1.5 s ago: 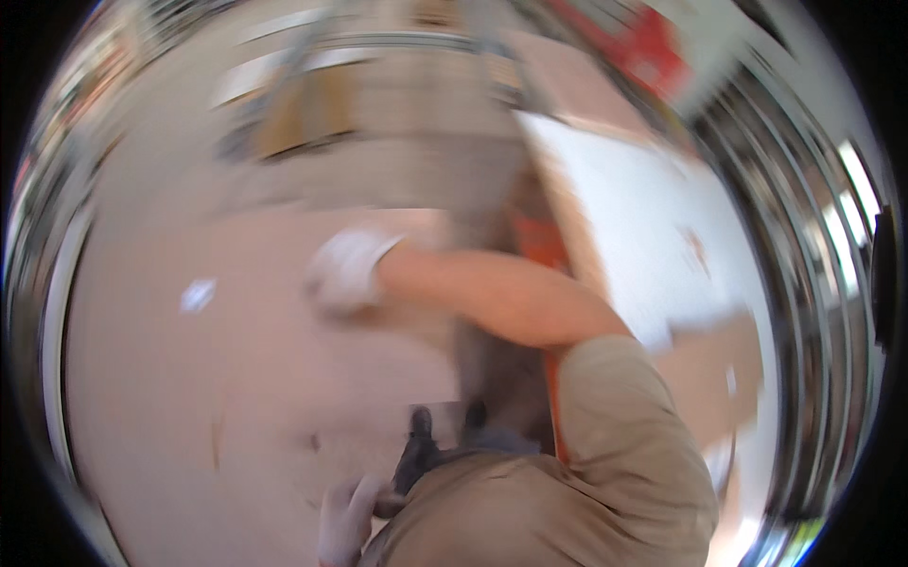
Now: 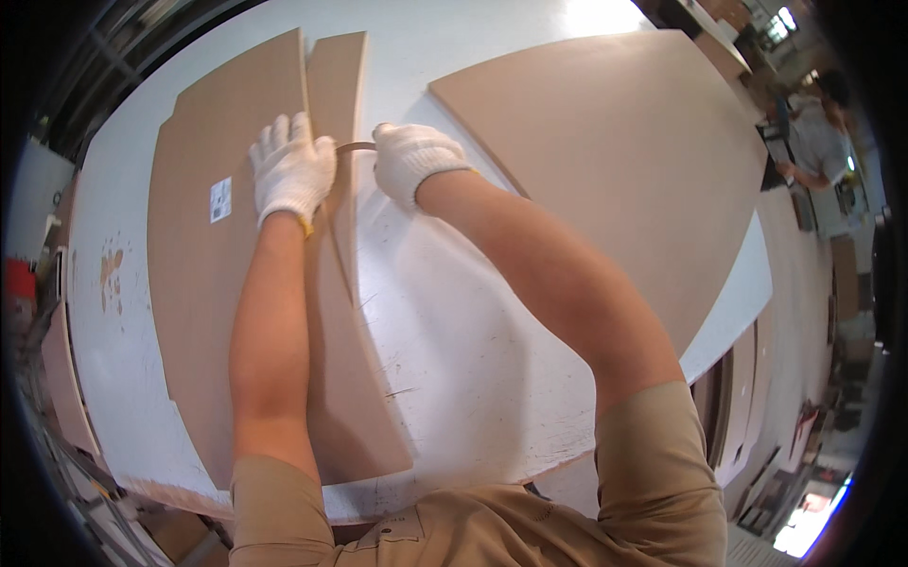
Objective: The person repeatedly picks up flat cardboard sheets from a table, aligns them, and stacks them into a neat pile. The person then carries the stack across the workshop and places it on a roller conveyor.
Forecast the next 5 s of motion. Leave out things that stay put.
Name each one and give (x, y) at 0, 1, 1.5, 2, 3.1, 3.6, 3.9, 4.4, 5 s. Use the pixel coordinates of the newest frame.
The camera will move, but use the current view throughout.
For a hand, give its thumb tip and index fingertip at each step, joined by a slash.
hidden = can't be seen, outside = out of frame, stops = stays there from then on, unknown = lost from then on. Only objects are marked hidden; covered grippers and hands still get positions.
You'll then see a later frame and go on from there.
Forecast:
notched brown board with white label: (241, 248) (248, 267) (253, 271) (269, 273) (305, 331) (378, 442) (430, 480) (539, 447) outside
L-shaped brown board with groove: (338, 99) (338, 99) (338, 99) (338, 99) (336, 122) (303, 229) hidden hidden hidden
thin brown edge strip: (355, 146) (523, 455) (547, 479) hidden hidden hidden hidden hidden hidden
left hand: (318, 139)/(294, 116) (312, 142)/(296, 112) (313, 140)/(297, 111) (278, 181)/(254, 163) (233, 416)/(240, 428) (387, 543)/(375, 516) (464, 559)/(454, 535) (547, 535)/(553, 515) outside
right hand: (387, 167)/(387, 159) (667, 547)/(664, 538) (721, 566)/(722, 559) unknown

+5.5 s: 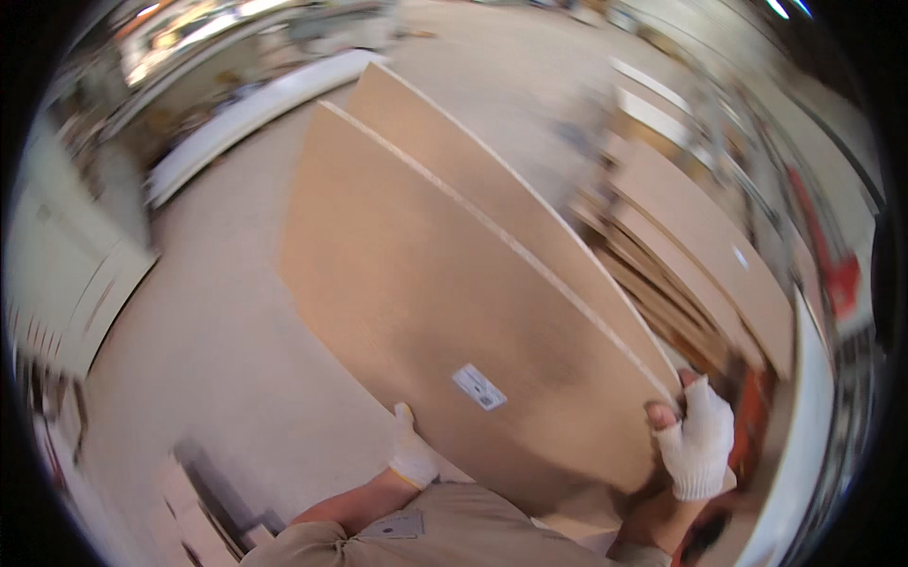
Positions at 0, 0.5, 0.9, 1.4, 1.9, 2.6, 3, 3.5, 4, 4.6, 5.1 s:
notched brown board with white label: (447, 333) (283, 236) (297, 134) (359, 71) (411, 38) (469, 25) (507, 23) (544, 24) (578, 29) (595, 30) (609, 31)
L-shaped brown board with groove: (490, 191) (279, 170) (294, 97) (357, 56) (408, 25) (461, 19) (510, 19) (541, 28) (580, 32) (592, 32) (606, 32)
left hand: (397, 401)/(441, 391) (282, 298)/(310, 275) (288, 182)/(311, 170) (344, 101)/(362, 101) (398, 55)/(416, 60) (457, 36)/(469, 41) (494, 29)/(503, 36) (529, 28)/(538, 34) (569, 32)/(568, 36) (585, 31)/(590, 37) (600, 32)/(604, 37)
right hand: (645, 408)/(682, 380) (437, 206)/(446, 176) (407, 97)/(417, 78) (433, 45)/(446, 42) (470, 24)/(477, 20) (514, 17)/(519, 17) (544, 19)/(550, 21) (571, 20)/(575, 22) (599, 26)/(603, 29) (616, 29)/(619, 31) (628, 31)/(631, 32)

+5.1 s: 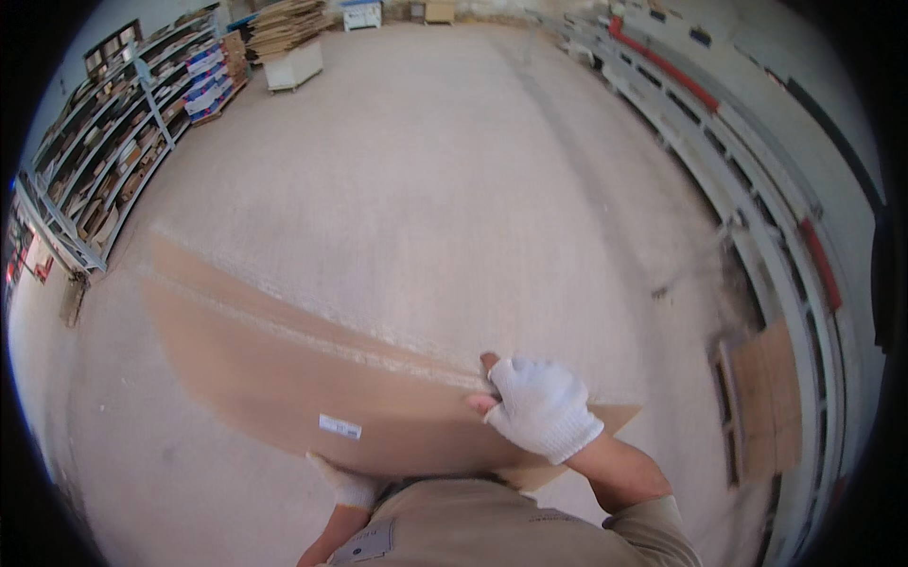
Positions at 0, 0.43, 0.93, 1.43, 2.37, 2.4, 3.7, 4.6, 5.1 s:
notched brown board with white label: (324, 394) (359, 205) (373, 110) (397, 66) (419, 31) (419, 29) (442, 14) (503, 0) (485, 8)
L-shaped brown board with groove: (305, 323) (347, 158) (362, 91) (395, 53) (418, 25) (419, 24) (442, 8) outside (507, 10)
left hand: (304, 457)/(335, 424) (327, 277)/(356, 261) (353, 161)/(370, 155) (378, 94)/(390, 96) (403, 47)/(410, 51) (404, 45)/(410, 50) (433, 25)/(436, 30) outside (493, 4)/(493, 3)
right hand: (471, 404)/(488, 365) (463, 177)/(475, 165) (447, 81)/(454, 76) (449, 52)/(455, 51) (449, 23)/(454, 22) (449, 22)/(453, 21) (462, 8)/(466, 11) (495, 14)/(494, 14) (508, 15)/(507, 17)

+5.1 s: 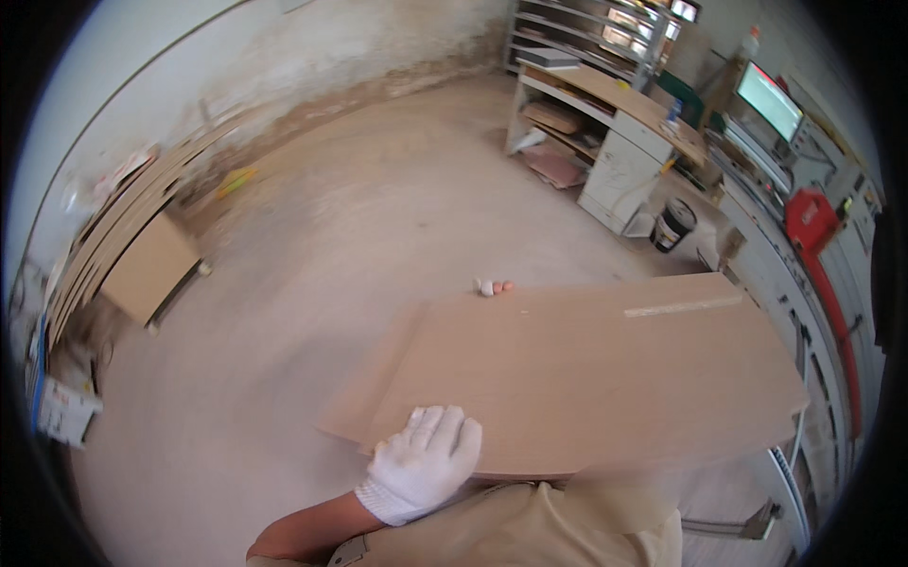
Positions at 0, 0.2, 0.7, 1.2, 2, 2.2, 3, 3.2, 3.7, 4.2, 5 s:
notched brown board with white label: (362, 397) (409, 272) (461, 130) (517, 84) (561, 75) hidden hidden hidden hidden (633, 112) (633, 112)
L-shaped brown board with groove: (567, 376) (587, 293) (576, 173) (581, 130) (605, 122) (609, 126) (619, 125) (621, 124) (620, 109) (603, 110) (633, 90)
left hand: (455, 439)/(458, 428) (484, 309)/(495, 293) (497, 147)/(504, 138) (534, 106)/(543, 100) (566, 93)/(573, 90) (565, 94)/(575, 92) (576, 102)/(586, 97) (578, 105)/(589, 97) (574, 95)/(567, 88) (563, 96)/(562, 104) (586, 86)/(590, 91)
right hand: (502, 305)/(489, 298) (523, 253)/(511, 250) (550, 171)/(543, 174) (584, 146)/(579, 150) (602, 136)/(599, 140) (602, 137)/(598, 141) (616, 152)/(614, 153) (616, 145)/(613, 146) (622, 116)/(629, 116) (618, 125)/(626, 124) (638, 97)/(641, 102)

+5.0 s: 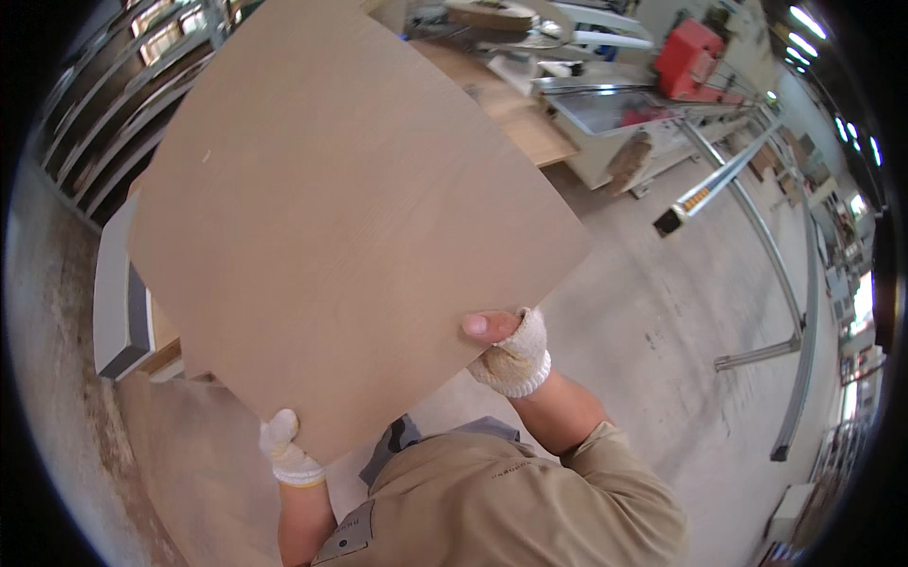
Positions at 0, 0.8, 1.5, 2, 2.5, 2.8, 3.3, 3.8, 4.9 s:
L-shaped brown board with groove: (340, 234) (597, 273) (660, 222) (655, 184) (617, 160) (602, 149) (611, 142) (615, 143) (609, 148)
left hand: (285, 418)/(276, 369) (504, 338)/(491, 306) (593, 307)/(578, 285) (617, 248)/(589, 236) (590, 206)/(575, 202) (577, 201)/(565, 196) (593, 185)/(582, 185) (598, 176)/(585, 181) (569, 173)/(559, 178)
right hand: (468, 322)/(444, 279) (673, 287)/(656, 288) (724, 250)/(710, 256) (690, 174)/(683, 184) (643, 149)/(636, 156) (629, 143)/(624, 150) (635, 130)/(633, 144) (639, 129)/(640, 146) (641, 131)/(640, 147)

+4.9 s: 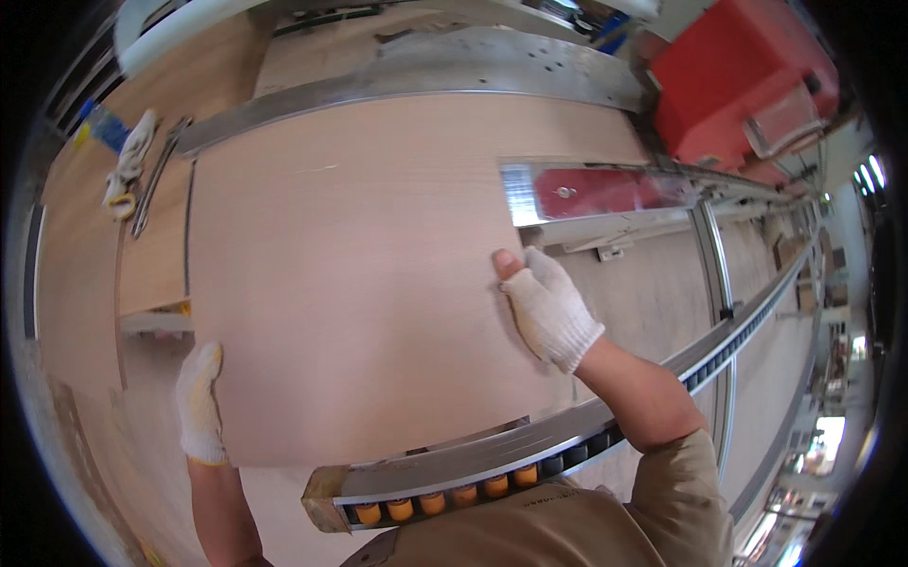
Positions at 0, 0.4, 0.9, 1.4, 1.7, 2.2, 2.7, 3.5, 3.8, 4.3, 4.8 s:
L-shaped brown board with groove: (355, 283) (342, 271) (359, 284) (377, 277) (390, 277) (435, 265) (423, 270) (440, 259) (467, 257) (510, 256) (590, 246)
left hand: (205, 345)/(220, 329) (204, 336)/(217, 325) (191, 320)/(209, 305) (204, 315)/(220, 301) (211, 312)/(226, 299) unknown
right hand: (499, 250)/(499, 276) (479, 242)/(477, 267) (475, 240)/(481, 260) (496, 232)/(509, 261) (510, 231)/(514, 254) (534, 225)/(540, 260) (539, 223)/(545, 253) (549, 218)/(552, 253) (568, 210)/(570, 247) (611, 206)/(608, 239) (666, 199)/(657, 217)

